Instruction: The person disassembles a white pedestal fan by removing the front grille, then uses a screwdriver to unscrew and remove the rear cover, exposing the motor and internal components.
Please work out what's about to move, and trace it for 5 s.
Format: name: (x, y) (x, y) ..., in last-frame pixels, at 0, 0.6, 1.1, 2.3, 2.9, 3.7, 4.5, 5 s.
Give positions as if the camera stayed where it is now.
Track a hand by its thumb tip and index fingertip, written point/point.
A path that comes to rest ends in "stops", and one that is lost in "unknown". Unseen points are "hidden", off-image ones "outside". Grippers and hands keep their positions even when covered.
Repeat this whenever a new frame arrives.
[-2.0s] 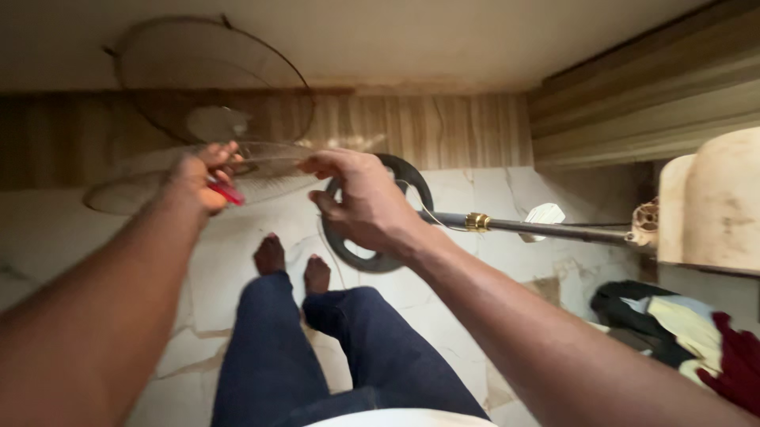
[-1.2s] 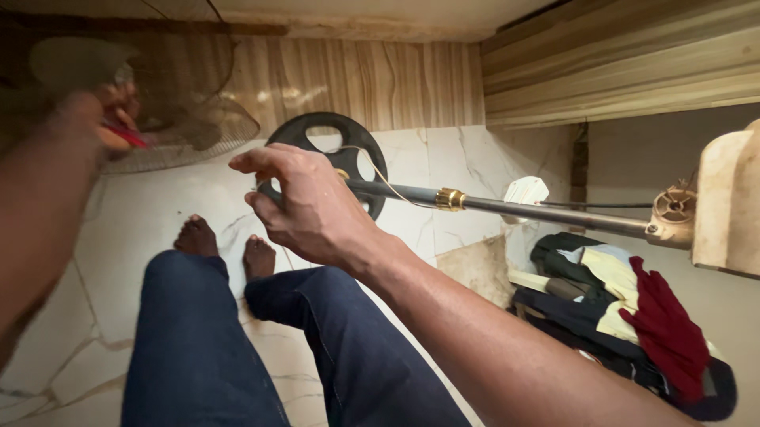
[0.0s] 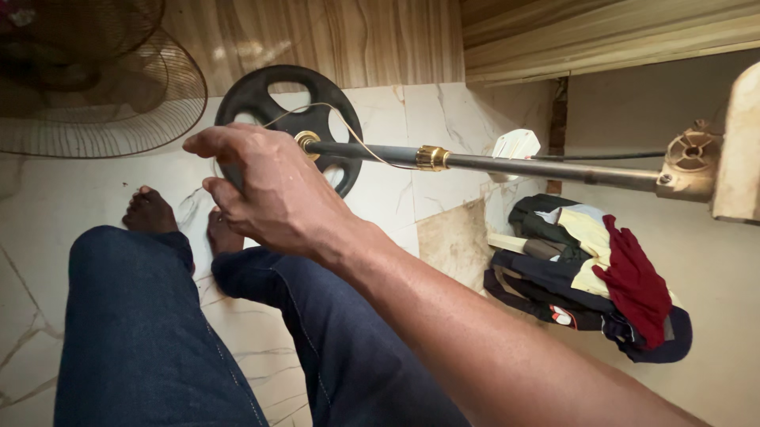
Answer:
wire fan grille with open center ring: (53, 71) (62, 73) (111, 181) (111, 181) (69, 159) (26, 124) (221, 177) (138, 172)
red-handled screwdriver: hidden hidden (128, 262) (224, 353) (2, 174) hidden hidden hidden
left hand: outside/(7, 17) (15, 59)/(44, 64) (121, 218)/(145, 220) (221, 309)/(230, 308) (11, 146)/(8, 140) (20, 52)/(15, 45) (177, 142)/(177, 128) (146, 98)/(143, 80)
right hand: (214, 179)/(188, 142) (215, 194)/(191, 157) (269, 270)/(259, 241) (335, 317)/(325, 297) (151, 244)/(128, 207) (111, 228)/(83, 189) (136, 95)/(123, 75) (88, 39)/(79, 23)

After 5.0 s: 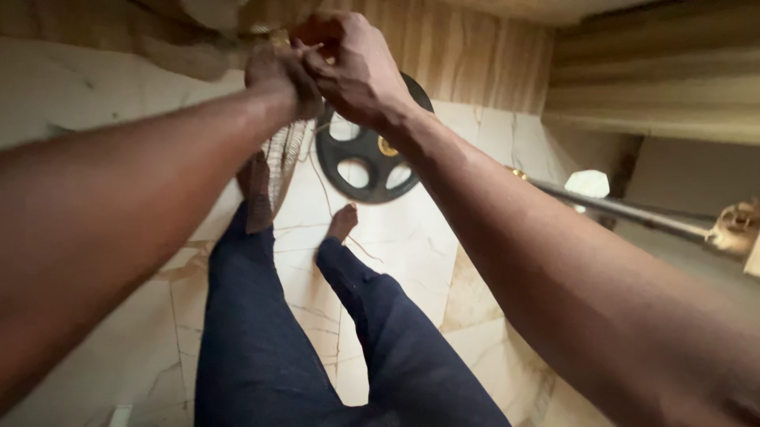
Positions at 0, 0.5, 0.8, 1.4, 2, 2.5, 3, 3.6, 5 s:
wire fan grille with open center ring: (280, 154) (196, 141) (172, 104) (198, 93) (213, 72) (210, 71) (226, 97) (439, 206) (439, 206)
red-handled screwdriver: hidden hidden (198, 77) hidden hidden hidden hidden hidden (447, 297)
left hand: (303, 88)/(302, 70) (298, 124)/(299, 119) (260, 104)/(256, 99) (219, 60)/(215, 55) (215, 26)/outside (204, 35)/outside (239, 76)/(228, 57) (428, 251)/(433, 214) (476, 282)/(442, 243)
right hand: (304, 49)/(297, 31) (265, 83)/(259, 49) (254, 83)/(254, 50) (231, 62)/(230, 33) (247, 57)/(240, 26) (248, 57)/(243, 27) (263, 77)/(249, 41) (541, 295)/(520, 242) outside

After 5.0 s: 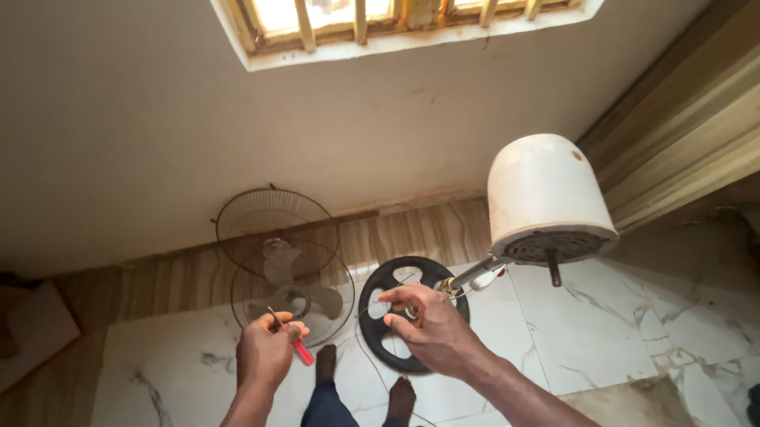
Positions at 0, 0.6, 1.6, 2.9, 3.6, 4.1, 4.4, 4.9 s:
red-handled screwdriver: (294, 340) (297, 331) (287, 344) (287, 364) (330, 369) (371, 276) hidden hidden
pedestal fan with white motor housing: (547, 197) (547, 197) (547, 197) (547, 197) (547, 197) (547, 197) (474, 217) (482, 181)
left hand: (294, 326)/(290, 319) (299, 314)/(295, 305) (286, 324)/(286, 315) (287, 344)/(287, 334) (333, 343)/(332, 331) (397, 286)/(400, 284) (434, 229)/(433, 233) (459, 177)/(436, 189)
right hand: (385, 318)/(381, 302) (389, 334)/(385, 318) (404, 345)/(397, 326) (412, 345)/(406, 329) (477, 304)/(467, 305) (554, 212)/(551, 231) (517, 201)/(533, 192) (514, 167)/(496, 158)

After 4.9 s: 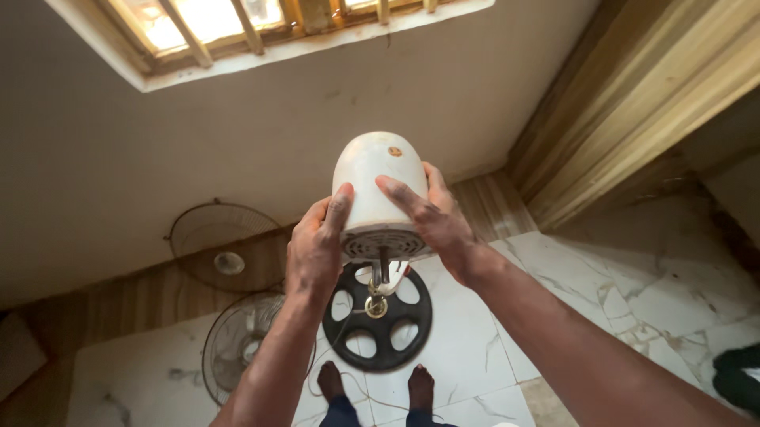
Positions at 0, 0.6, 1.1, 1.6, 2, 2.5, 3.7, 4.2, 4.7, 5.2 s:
red-handled screwdriver: hidden hidden hidden (325, 214) (299, 247) (351, 245) hidden hidden hidden hidden
pedestal fan with white motor housing: (380, 192) (379, 192) (376, 191) (378, 186) (380, 184) (385, 185) (392, 187) (368, 188) (351, 203) (343, 214)
left hand: (344, 190)/(347, 199) (344, 195)/(350, 210) (343, 195)/(348, 212) (344, 197)/(348, 220) (332, 237)/(334, 245) (375, 239)/(374, 243) (366, 172)/(336, 174) (384, 201)/(367, 232) (378, 219)/(344, 228) (345, 193)/(344, 208)
right hand: (387, 180)/(403, 168) (387, 176)/(385, 162) (383, 175)/(383, 160) (382, 169)/(388, 159) (384, 164)/(409, 161) (400, 143)/(419, 166) (417, 145)/(402, 162) (404, 164)/(404, 161) (398, 164)/(414, 160) (373, 237)/(394, 169)

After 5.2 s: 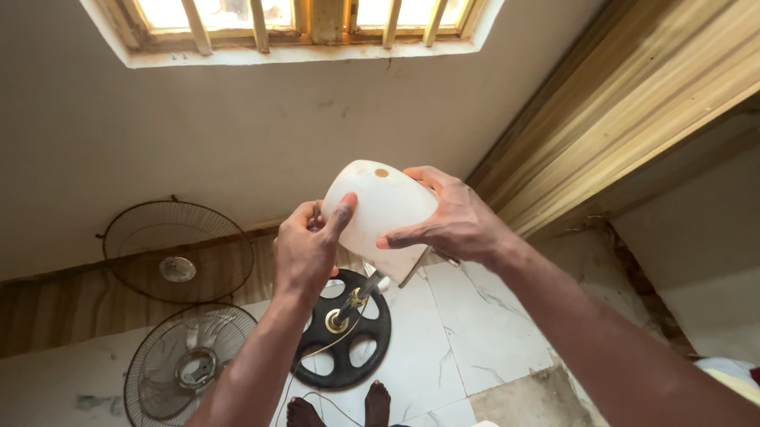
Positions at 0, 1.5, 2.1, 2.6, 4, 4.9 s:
red-handled screwdriver: hidden (320, 252) (312, 251) (308, 248) (315, 245) (338, 239)
pedestal fan with white motor housing: (380, 216) (390, 226) (391, 225) (387, 225) (388, 224) (395, 228)
left hand: (353, 197)/(343, 212) (328, 258)/(325, 233) (326, 248)/(330, 246) (316, 249)/(320, 244) (322, 247)/(325, 244) (326, 246)/(331, 243)
right hand: (382, 244)/(400, 179) (413, 282)/(373, 177) (416, 279)/(376, 180) (411, 277)/(374, 179) (413, 280)/(374, 180) (418, 278)/(379, 181)

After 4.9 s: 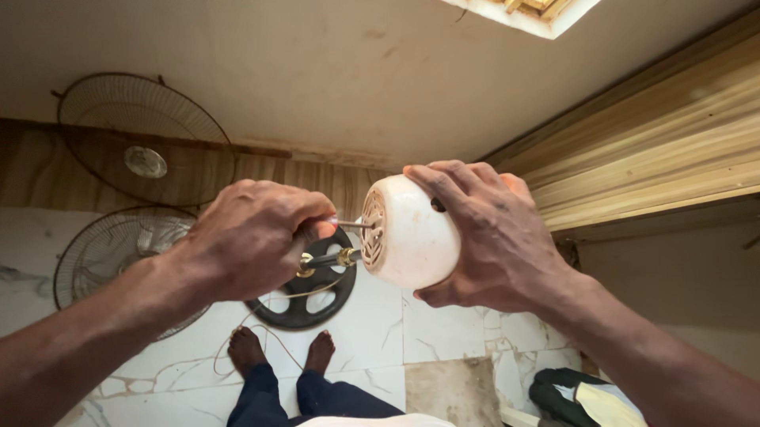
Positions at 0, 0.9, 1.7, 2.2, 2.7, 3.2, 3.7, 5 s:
red-handled screwdriver: (338, 223) (330, 232) (341, 232) (325, 247) (333, 234) (336, 240) (347, 253) (323, 229)
pedestal fan with white motor housing: (412, 231) (414, 241) (411, 236) (411, 243) (408, 237) (407, 236) (408, 241) (397, 221)
left hand: (322, 229)/(328, 225) (329, 242)/(307, 232) (324, 229)/(321, 253) (329, 234)/(309, 253) (331, 248)/(325, 231) (337, 248)/(318, 247) (340, 258)/(321, 279) (314, 242)/(303, 242)
right hand: (421, 297)/(412, 169) (428, 304)/(406, 178) (424, 300)/(407, 173) (426, 300)/(401, 175) (427, 306)/(401, 172) (423, 299)/(400, 175) (427, 300)/(394, 183) (411, 280)/(389, 165)

